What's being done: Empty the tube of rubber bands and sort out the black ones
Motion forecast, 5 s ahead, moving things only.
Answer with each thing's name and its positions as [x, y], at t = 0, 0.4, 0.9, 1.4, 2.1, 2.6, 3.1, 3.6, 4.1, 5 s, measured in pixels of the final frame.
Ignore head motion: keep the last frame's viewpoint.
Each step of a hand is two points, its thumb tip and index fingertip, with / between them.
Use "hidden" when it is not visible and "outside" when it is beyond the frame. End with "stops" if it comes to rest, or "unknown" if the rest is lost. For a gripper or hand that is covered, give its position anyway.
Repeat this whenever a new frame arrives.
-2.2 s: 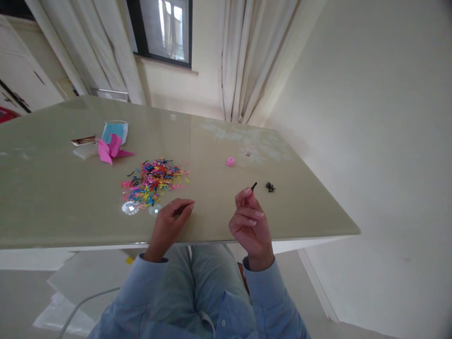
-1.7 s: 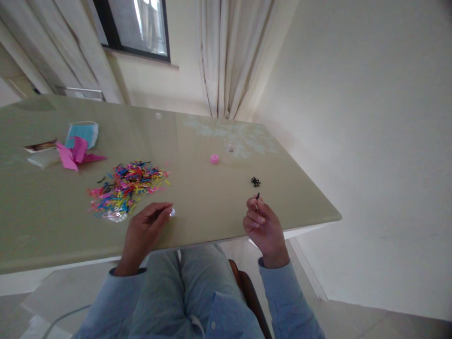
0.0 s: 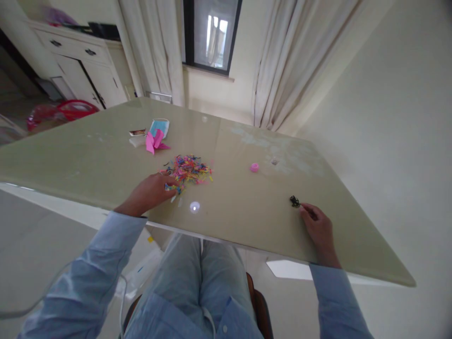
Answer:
black rubber band: hidden hidden hidden hidden hidden hidden hidden hidden [195, 185] [264, 206]
left hand: [176, 190]/[180, 188] [178, 193]/[178, 197] [180, 192]/[180, 196] [172, 181]/[175, 183] [167, 178]/[175, 178] [173, 179]/[178, 179] [177, 183]/[176, 187] [174, 178]/[175, 180] [198, 188]/[197, 186] [267, 205]/[262, 204]

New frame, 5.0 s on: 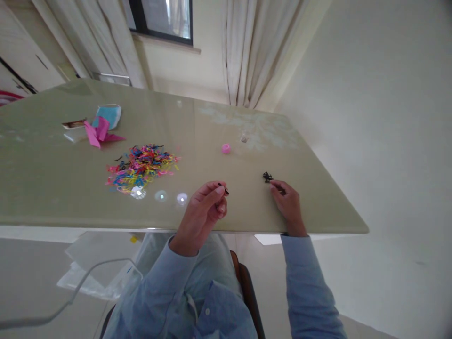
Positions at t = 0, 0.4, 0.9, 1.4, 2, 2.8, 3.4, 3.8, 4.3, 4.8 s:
black rubber band: [225, 189] [252, 179] [265, 172] hidden hidden hidden hidden hidden hidden hidden
black rubber band: hidden hidden hidden hidden hidden hidden [167, 142] [180, 142] [218, 164] [268, 179]
left hand: [225, 188]/[223, 187] [253, 176]/[249, 176] [261, 171]/[264, 170] [257, 173]/[261, 172] [197, 189]/[200, 192] [197, 190]/[204, 190] [197, 188]/[203, 188] [196, 186]/[200, 186] [194, 184]/[197, 186] [195, 185]/[195, 187]
right hand: [272, 186]/[269, 182] [271, 187]/[268, 183] [275, 184]/[275, 179] [275, 184]/[275, 179] [250, 183]/[250, 179] unknown

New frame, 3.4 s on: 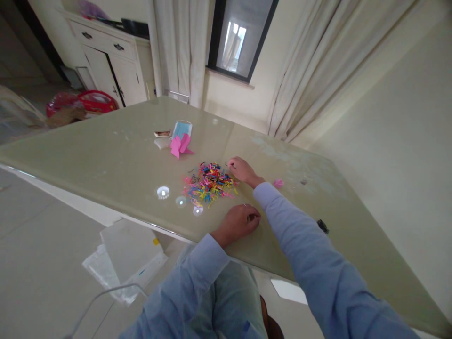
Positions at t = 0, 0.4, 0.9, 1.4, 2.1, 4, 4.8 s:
black rubber band: [228, 165] [254, 174] [302, 210] [360, 242] [375, 252] hidden hidden
left hand: [257, 219]/[260, 220] [255, 217]/[258, 217] [257, 215]/[255, 216] [259, 217]/[253, 216] [257, 217]/[250, 216] [219, 177]/[218, 178] [272, 190]/[266, 191]
right hand: [230, 165]/[228, 169] [256, 177]/[255, 181] [305, 216]/[298, 217] [363, 252]/[354, 252] [385, 256]/[373, 255] [328, 238]/[328, 231] [330, 239]/[328, 230]

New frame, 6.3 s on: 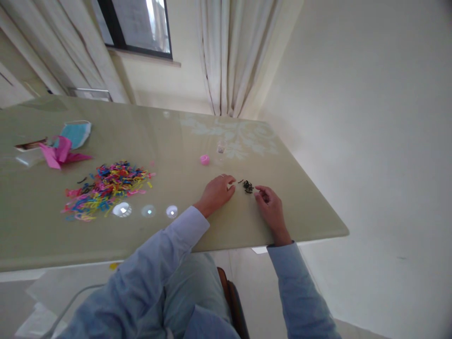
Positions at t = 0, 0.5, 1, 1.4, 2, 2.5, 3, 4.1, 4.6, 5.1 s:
black rubber band: hidden hidden hidden hidden [137, 170] [140, 168] [176, 179] [260, 193] [258, 185] hidden
left hand: [232, 186]/[235, 183] [168, 208]/[176, 207] [159, 206]/[166, 204] [158, 205]/[166, 202] [158, 204]/[167, 201] [158, 204]/[165, 201] [156, 204]/[162, 203] [155, 207]/[158, 205] stops
right hand: [257, 193]/[255, 188] [254, 194]/[255, 189] [185, 189]/[186, 183] [145, 169]/[140, 167] [139, 170]/[138, 173] [135, 168]/[146, 171] [175, 181]/[179, 188] [262, 198]/[259, 203] [260, 187]/[258, 193] [255, 190]/[254, 193]

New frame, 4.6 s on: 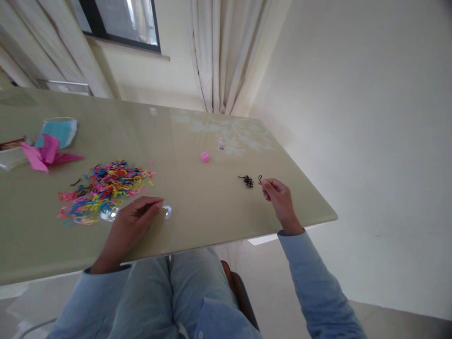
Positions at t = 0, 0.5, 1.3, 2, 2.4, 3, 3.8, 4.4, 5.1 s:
black rubber band: hidden hidden hidden hidden hidden hidden [104, 180] [180, 180] [240, 170]
left hand: [161, 204]/[162, 202] [162, 204]/[164, 203] [128, 181]/[134, 180] [127, 177]/[131, 180] [132, 178]/[133, 182] [108, 181]/[119, 179] [100, 184]/[109, 192] [177, 187]/[180, 186] [236, 169]/[237, 172]
right hand: [262, 180]/[260, 185] [256, 183]/[255, 187] [247, 194]/[246, 195] stops

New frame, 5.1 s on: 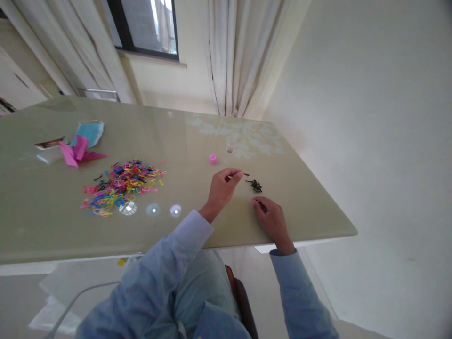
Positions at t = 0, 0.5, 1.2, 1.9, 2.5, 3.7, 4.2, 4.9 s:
black rubber band: [246, 174] [254, 182] hidden hidden hidden hidden hidden hidden
black rubber band: hidden hidden hidden hidden hidden [148, 167] [156, 176] [199, 209]
left hand: [242, 173]/[243, 176] [253, 183]/[254, 186] [184, 203]/[191, 202] [177, 204]/[185, 202] [178, 202]/[182, 204] [176, 202]/[185, 197] [176, 202]/[183, 200] [175, 202]/[180, 199]
right hand: [255, 201]/[251, 201] [262, 197]/[258, 199] [256, 198]/[256, 200] [161, 178]/[162, 177] [153, 170]/[151, 171] [148, 168]/[148, 169] [159, 174]/[164, 172] [204, 209]/[206, 205]

